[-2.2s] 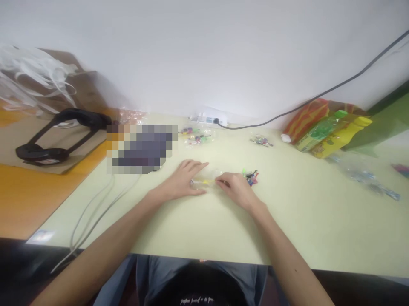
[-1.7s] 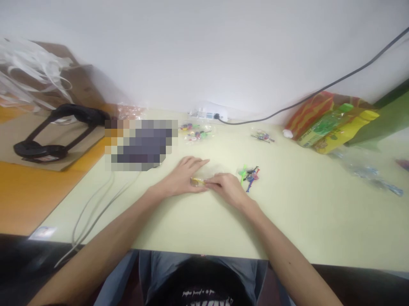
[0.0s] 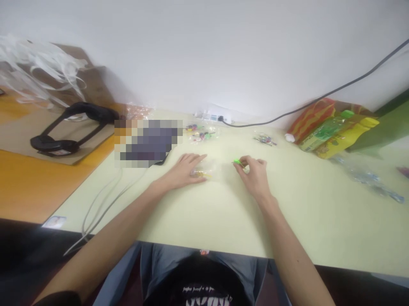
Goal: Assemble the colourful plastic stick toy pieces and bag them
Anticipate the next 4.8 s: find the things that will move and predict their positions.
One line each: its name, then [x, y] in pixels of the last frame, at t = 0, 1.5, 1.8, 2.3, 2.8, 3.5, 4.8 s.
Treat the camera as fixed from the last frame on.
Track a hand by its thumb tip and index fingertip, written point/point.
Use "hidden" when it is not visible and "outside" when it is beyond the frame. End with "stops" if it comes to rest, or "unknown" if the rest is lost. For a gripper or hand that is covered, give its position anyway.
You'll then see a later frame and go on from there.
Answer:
green plastic stick piece: [238, 162] [226, 174] [221, 176] [218, 178] [220, 179] [206, 180] [201, 175]
black plastic stick piece: [255, 173] [255, 173] [255, 173] [255, 173] [255, 173] [255, 173] [235, 173]
right hand: [235, 164]/[239, 165] [226, 171]/[227, 172] [224, 173]/[224, 173] [227, 174]/[223, 174] [228, 174]/[221, 175] [216, 179]/[213, 181] [239, 166]/[237, 165]

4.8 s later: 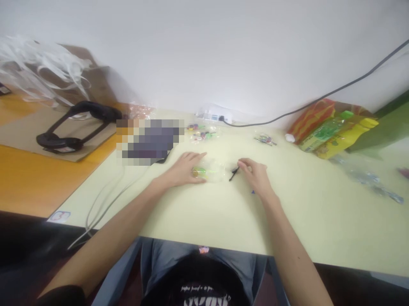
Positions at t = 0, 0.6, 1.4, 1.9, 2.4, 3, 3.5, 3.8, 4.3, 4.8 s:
black plastic stick piece: [236, 172] [236, 172] [235, 166] [237, 156] [229, 168] [211, 168] [211, 170] [207, 170] [204, 172] [198, 168]
left hand: [205, 181]/[208, 155] [205, 181]/[208, 155] [204, 179]/[206, 154] [204, 178]/[205, 153] [204, 176]/[205, 151] [206, 178]/[208, 152] [209, 182]/[212, 156] [210, 183]/[214, 157] [213, 186]/[216, 160] [209, 182]/[211, 155]
right hand: [240, 164]/[237, 164] [242, 172]/[237, 172] [245, 170]/[242, 174] [249, 163]/[243, 163] [242, 167]/[237, 169] [224, 171]/[218, 174] [223, 172]/[219, 174] [221, 172]/[216, 174] [216, 174]/[213, 163] [255, 160]/[254, 162]

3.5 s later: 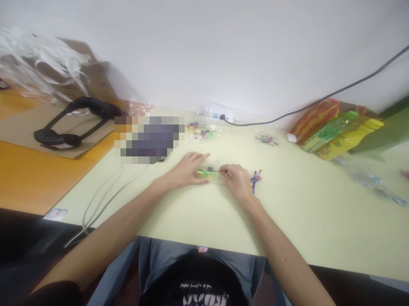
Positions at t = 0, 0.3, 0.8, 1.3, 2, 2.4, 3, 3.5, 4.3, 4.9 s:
black plastic stick piece: [210, 170] [207, 170] [203, 172] [198, 166] stops
blue plastic stick piece: [254, 180] [254, 180] [254, 180] [254, 180] [254, 179] [237, 174] [229, 171] [228, 171] [230, 171] [233, 167]
right hand: [223, 172]/[219, 173] [221, 172]/[216, 174] [215, 174]/[213, 162] [255, 160]/[255, 162] [247, 183]/[252, 181] [233, 176]/[234, 174] [230, 176]/[230, 170] [234, 175]/[233, 178] [238, 174]/[236, 178] [239, 173]/[237, 175]

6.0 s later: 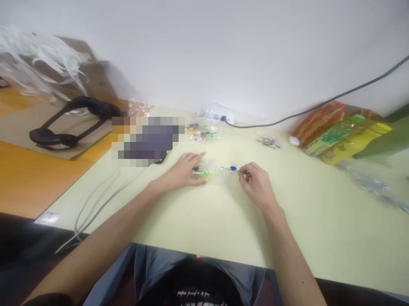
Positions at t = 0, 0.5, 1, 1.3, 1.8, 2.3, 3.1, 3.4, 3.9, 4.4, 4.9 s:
blue plastic stick piece: [233, 168] [222, 173] [212, 174] [211, 174] [211, 174] [210, 173] [203, 176] [194, 169] stops
left hand: [206, 183]/[208, 154] [206, 184]/[209, 155] [207, 186]/[212, 157] [209, 188]/[213, 159] [209, 189]/[213, 159] [208, 187]/[212, 158] [209, 189]/[213, 160] [210, 190]/[215, 161] [207, 186]/[211, 158] [204, 181]/[204, 153] [204, 181]/[205, 154]
right hand: [243, 174]/[240, 177] [230, 178]/[228, 181] [224, 178]/[219, 180] [225, 179]/[218, 181] [226, 178]/[220, 180] [228, 176]/[225, 173] [222, 176]/[221, 168] [220, 176]/[219, 171] [241, 169]/[245, 162] [252, 176]/[248, 165] [254, 177]/[257, 176]

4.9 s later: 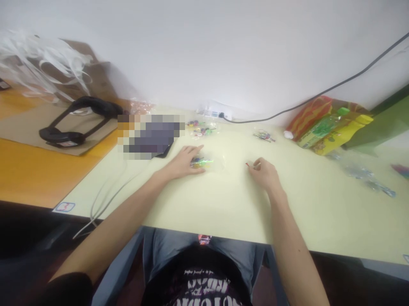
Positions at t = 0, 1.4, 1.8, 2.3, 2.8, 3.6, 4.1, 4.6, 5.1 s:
red plastic stick piece: [252, 167] [247, 155] [237, 158] [230, 162] [220, 165] [251, 158] [246, 166] [242, 167] [215, 162]
right hand: [250, 168]/[254, 166] [245, 158]/[245, 152] [240, 160]/[240, 152] [236, 165]/[231, 167] [228, 166]/[224, 169] [256, 155]/[253, 155] [251, 162]/[249, 158] [249, 170]/[248, 173] [224, 163]/[222, 167]

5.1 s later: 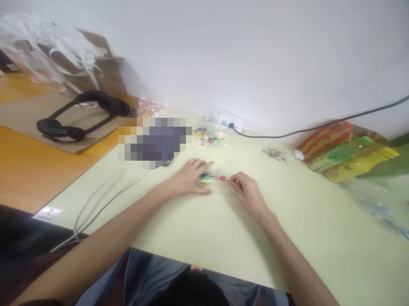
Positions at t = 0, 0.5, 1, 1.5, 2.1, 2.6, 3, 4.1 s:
clear plastic bag: [212, 180] [211, 179] [215, 179] [209, 188] [210, 195] [215, 190] [215, 182] [214, 186]
yellow plastic stick piece: [205, 184] [205, 184] [205, 184] [211, 190] [216, 197] [222, 194] [220, 187] [220, 191]
green plastic stick piece: [206, 179] [206, 179] [206, 179] [210, 187] [215, 193] [218, 190] [217, 183] [219, 187]
black plastic stick piece: hidden hidden hidden hidden [204, 205] [211, 202] [210, 195] [213, 200]
blue plastic stick piece: [203, 176] [203, 176] [204, 179] [205, 183] [207, 192] [211, 191] [208, 184] [210, 191]
red plastic stick piece: [222, 178] [210, 174] [214, 174] [209, 182] [210, 191] [214, 189] [212, 181] [214, 186]
left hand: [212, 193]/[216, 164] [212, 192]/[216, 163] [214, 193]/[218, 164] [211, 168]/[216, 162] [216, 176]/[215, 178] [217, 174]/[214, 178] [215, 168]/[212, 171] [213, 168]/[209, 171]
right hand: [233, 181]/[230, 185] [225, 179]/[222, 176] [224, 184]/[224, 169] [229, 183]/[223, 180] [233, 185]/[229, 175] [242, 181]/[245, 170] [230, 176]/[230, 173] [235, 175]/[233, 175]

